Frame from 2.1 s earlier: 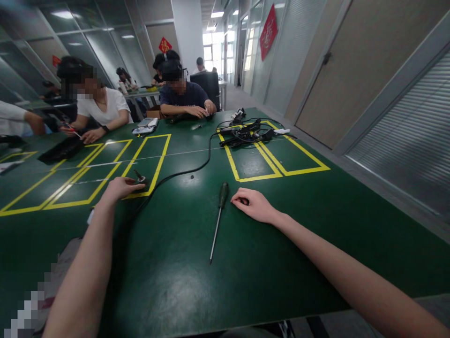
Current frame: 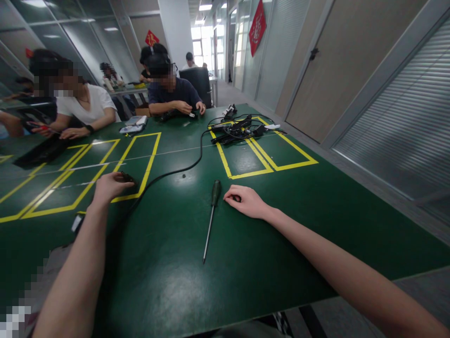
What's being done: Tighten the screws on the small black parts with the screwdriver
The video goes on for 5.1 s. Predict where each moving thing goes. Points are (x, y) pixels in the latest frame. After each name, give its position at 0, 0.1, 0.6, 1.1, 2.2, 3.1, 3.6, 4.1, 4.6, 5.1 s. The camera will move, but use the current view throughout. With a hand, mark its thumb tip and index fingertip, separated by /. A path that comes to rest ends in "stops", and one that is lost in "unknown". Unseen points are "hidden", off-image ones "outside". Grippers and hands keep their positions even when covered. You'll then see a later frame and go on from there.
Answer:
green-handled screwdriver: (212, 215) (212, 215) (212, 215) (229, 195) (235, 160) (219, 163) (227, 166) (222, 159) (233, 158) (232, 161)
small black part: (127, 180) (127, 180) (139, 173) (204, 191) (209, 194) (209, 194) (209, 195) (206, 192) (203, 189) (195, 186)
right hand: (222, 201)/(225, 199) (222, 201)/(225, 199) (218, 211)/(210, 201) (226, 199)/(229, 196) (226, 161)/(229, 155) (214, 166)/(209, 155) (210, 156)/(215, 156) (205, 149)/(227, 130) (228, 146)/(236, 146) (239, 139)/(250, 143)

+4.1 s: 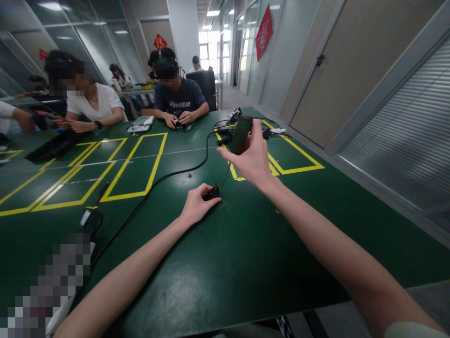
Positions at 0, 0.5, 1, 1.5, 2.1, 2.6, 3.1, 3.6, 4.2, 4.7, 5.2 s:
green-handled screwdriver: (231, 160) (242, 159) (240, 162) (240, 160) (248, 169) (252, 176) stops
small black part: (212, 192) (208, 190) (200, 186) (205, 188) stops
left hand: (220, 199)/(215, 194) (216, 195)/(213, 188) (206, 191)/(205, 183) (211, 194)/(208, 188) (209, 195)/(209, 187) (209, 194)/(209, 186) (209, 194)/(209, 185) (208, 193)/(210, 185) (209, 193)/(210, 185) (209, 193)/(209, 185) (212, 196)/(211, 187)
right hand: (214, 149)/(236, 132) (237, 147)/(244, 148) (248, 141)/(257, 145) (251, 134)/(255, 140) (263, 149)/(269, 155) (270, 159)/(274, 166) (271, 159)/(275, 168) (267, 163)/(275, 167) (272, 158)/(276, 169) (268, 161)/(275, 164) (269, 159)/(277, 160)

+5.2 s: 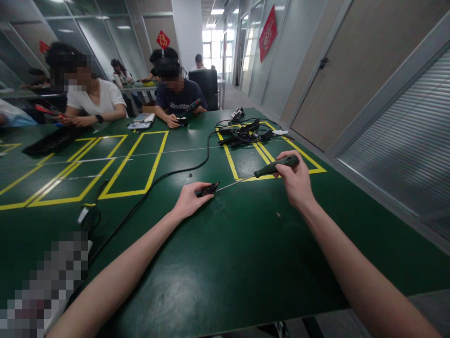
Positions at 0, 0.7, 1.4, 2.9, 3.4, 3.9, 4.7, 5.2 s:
green-handled screwdriver: (256, 175) (255, 176) (255, 176) (240, 173) (233, 170) (249, 163) (232, 171) (232, 173)
left hand: (212, 196)/(212, 187) (211, 196)/(213, 187) (210, 195)/(212, 186) (211, 194)/(208, 190) (211, 194)/(207, 192) (215, 198)/(205, 191) (216, 202)/(212, 196) (218, 203)/(211, 197)
right hand: (272, 161)/(280, 161) (271, 161)/(277, 165) (278, 156)/(270, 166) (253, 156)/(258, 161) (239, 146)/(246, 154) (259, 129)/(263, 143) (235, 146)/(243, 154) (235, 149)/(242, 155)

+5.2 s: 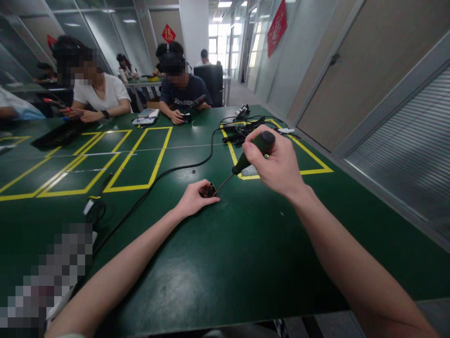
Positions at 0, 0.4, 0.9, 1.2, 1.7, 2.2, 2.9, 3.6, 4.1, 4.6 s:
green-handled screwdriver: (236, 170) (237, 171) (238, 170) (238, 171) (237, 169) (239, 166) (257, 174) (263, 180) (261, 178) (260, 179)
right hand: (240, 145)/(247, 152) (243, 149)/(247, 154) (247, 148)/(250, 153) (246, 148)/(249, 153) (242, 147)/(251, 145) (247, 140)/(251, 140) (273, 156)/(278, 162) (282, 158)/(286, 168) (280, 158)/(284, 167) (278, 170)/(280, 167)

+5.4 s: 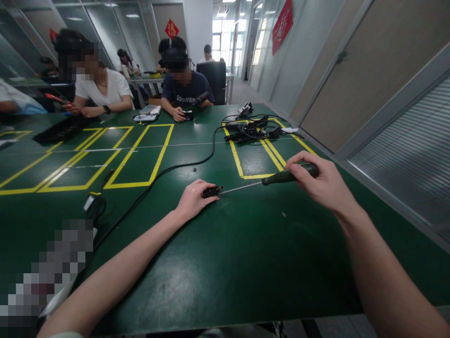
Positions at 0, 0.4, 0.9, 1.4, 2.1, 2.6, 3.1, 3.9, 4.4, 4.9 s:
right hand: (283, 167)/(287, 172) (282, 167)/(287, 171) (282, 170)/(286, 167) (284, 167)/(286, 168) (283, 168)/(285, 166) (282, 164)/(286, 167) (278, 170)/(284, 163) (275, 170)/(280, 175) (297, 162)/(297, 174) (287, 165)/(289, 173)

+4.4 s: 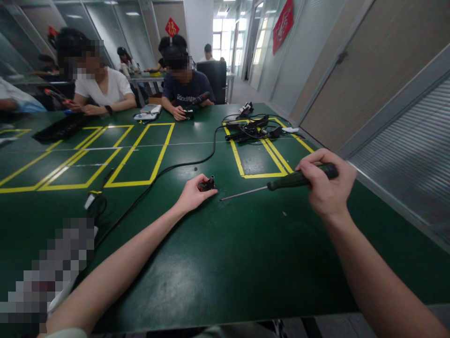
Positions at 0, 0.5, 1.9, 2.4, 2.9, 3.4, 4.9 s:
green-handled screwdriver: (273, 186) (263, 182) (261, 183) (262, 185) (261, 184) (254, 179) (253, 179)
small black part: (207, 184) (207, 188) (210, 190) (210, 190) (210, 191) stops
left hand: (217, 191)/(209, 188) (218, 200)/(212, 182) stops
right hand: (298, 162)/(297, 173) (288, 164)/(290, 173) (283, 166)/(285, 175) (286, 165)/(288, 175) (283, 166)/(285, 175) (272, 161)/(277, 170) (266, 165)/(272, 164)

